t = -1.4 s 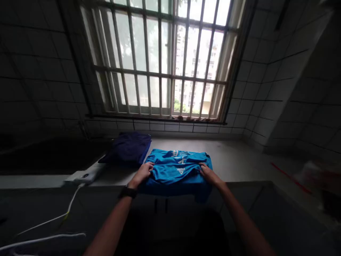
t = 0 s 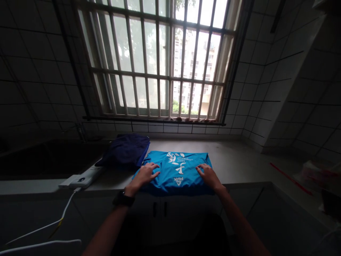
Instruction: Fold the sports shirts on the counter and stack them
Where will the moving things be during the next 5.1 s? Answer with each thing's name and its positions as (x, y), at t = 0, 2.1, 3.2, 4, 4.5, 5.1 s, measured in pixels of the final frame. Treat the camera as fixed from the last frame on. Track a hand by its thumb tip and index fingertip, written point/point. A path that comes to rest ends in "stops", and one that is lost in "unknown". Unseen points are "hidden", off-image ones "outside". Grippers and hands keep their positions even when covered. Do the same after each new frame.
turquoise sports shirt with white print: (176, 172) (175, 164) (179, 169) (179, 165) stops
left hand: (160, 174)/(159, 172) (163, 178)/(158, 182) (170, 174)/(164, 168) (152, 184)/(160, 182) (154, 167)/(153, 169) (165, 159)/(168, 156)

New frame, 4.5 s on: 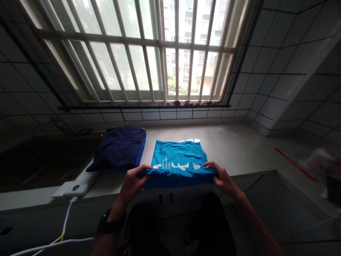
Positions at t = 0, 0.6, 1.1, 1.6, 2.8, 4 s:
turquoise sports shirt with white print: (178, 164) (180, 159) (179, 159) (173, 161) (179, 150) (119, 137)
left hand: (154, 171)/(153, 171) (165, 153)/(168, 149) (167, 158)/(165, 153) (172, 170)/(165, 172) (165, 139)/(166, 131) unknown
right hand: (213, 175)/(202, 166) (196, 150)/(193, 144) (189, 158)/(188, 151) (182, 151)/(175, 148) (195, 141)/(194, 137) (126, 116)/(121, 104)

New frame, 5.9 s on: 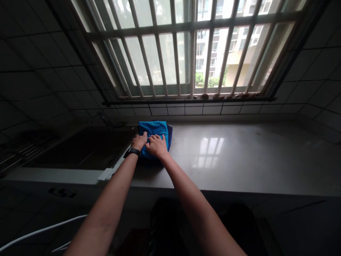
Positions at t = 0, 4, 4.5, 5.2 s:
turquoise sports shirt with white print: (154, 134) (278, 151) (291, 153) (293, 154)
stack of folded navy and purple shirts: (155, 151) (270, 162) stops
left hand: (144, 133)/(139, 137) (273, 148)/(246, 143) (262, 159)/(247, 151) (252, 173)/(252, 172)
right hand: (146, 142)/(146, 140) (287, 146)/(291, 139) (260, 147)/(262, 138) (258, 147)/(262, 137)

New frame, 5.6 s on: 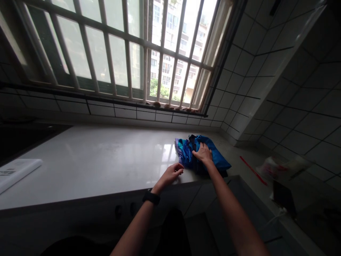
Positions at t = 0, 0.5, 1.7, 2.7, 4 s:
turquoise sports shirt with white print: (212, 153) (215, 154) (215, 154) (220, 157) (222, 159)
right hand: (193, 150)/(200, 142) (204, 143)/(204, 143) (195, 150)/(203, 145) (205, 146)/(207, 143) (200, 150)/(208, 144)

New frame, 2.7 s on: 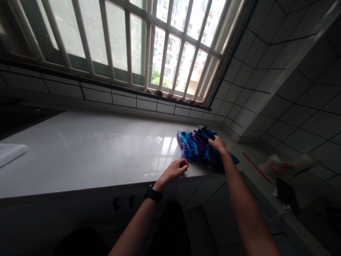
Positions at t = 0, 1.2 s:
right hand: (209, 140)/(211, 137) (203, 144)/(211, 138)

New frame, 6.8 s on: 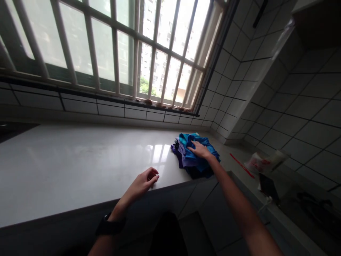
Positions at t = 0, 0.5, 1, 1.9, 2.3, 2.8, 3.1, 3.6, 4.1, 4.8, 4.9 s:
shiny blue gradient sports shirt: (200, 149) (201, 147) (202, 149) (198, 146) (170, 156) (126, 171) (126, 170) (125, 172) (129, 173) stops
left hand: (161, 176)/(158, 178) (161, 177)/(158, 180) (161, 177)/(158, 180) (160, 177)/(158, 179) (160, 175)/(159, 170) (164, 182)/(159, 188) (165, 184)/(160, 188) (170, 217)/(167, 221) (135, 153)/(136, 155) (133, 155)/(136, 158) (133, 155)/(136, 158)
right hand: (191, 142)/(192, 136) (193, 148)/(193, 141) (196, 148)/(196, 141) (199, 138)/(199, 143) unknown

